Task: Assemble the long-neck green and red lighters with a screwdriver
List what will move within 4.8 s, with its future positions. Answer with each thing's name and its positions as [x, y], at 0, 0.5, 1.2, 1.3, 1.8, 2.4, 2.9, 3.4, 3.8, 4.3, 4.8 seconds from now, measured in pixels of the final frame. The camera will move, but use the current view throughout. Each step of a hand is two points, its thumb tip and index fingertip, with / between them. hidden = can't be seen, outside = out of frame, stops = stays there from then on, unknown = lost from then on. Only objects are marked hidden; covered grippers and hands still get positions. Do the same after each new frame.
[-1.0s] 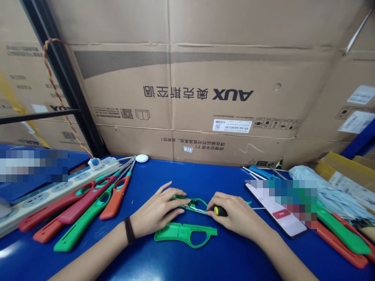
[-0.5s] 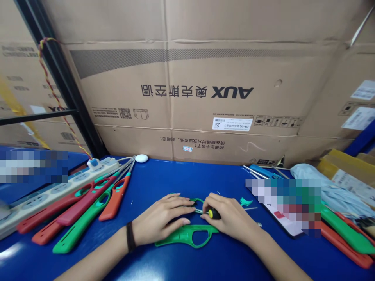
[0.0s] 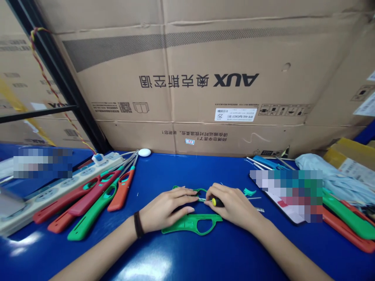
black screwdriver with yellow cap: [217, 202] [217, 202] [221, 205] [220, 206] [220, 202] [218, 207] [216, 208] [215, 207] [218, 207] [237, 187] [258, 186]
open green lighter body with metal nozzle: [200, 196] [200, 196] [201, 197] [201, 197] [201, 197] [199, 200] [198, 202] [198, 203] [198, 204] stops
left hand: [192, 211]/[202, 201] [194, 212]/[202, 202] [193, 211]/[201, 202] [194, 211]/[202, 203] [194, 211]/[203, 201] [196, 204]/[197, 205] [195, 207]/[195, 207] [195, 212]/[195, 212] [192, 212]/[196, 212] [195, 257]/[202, 222] [193, 213]/[200, 211]
right hand: [209, 201]/[209, 202] [209, 201]/[209, 202] [215, 201]/[209, 203] [217, 203]/[209, 205] [213, 200]/[206, 200] [213, 206]/[205, 208] [209, 208]/[201, 209] [210, 209]/[202, 209] [210, 210]/[202, 210] [225, 182]/[217, 179] [254, 189]/[244, 187]

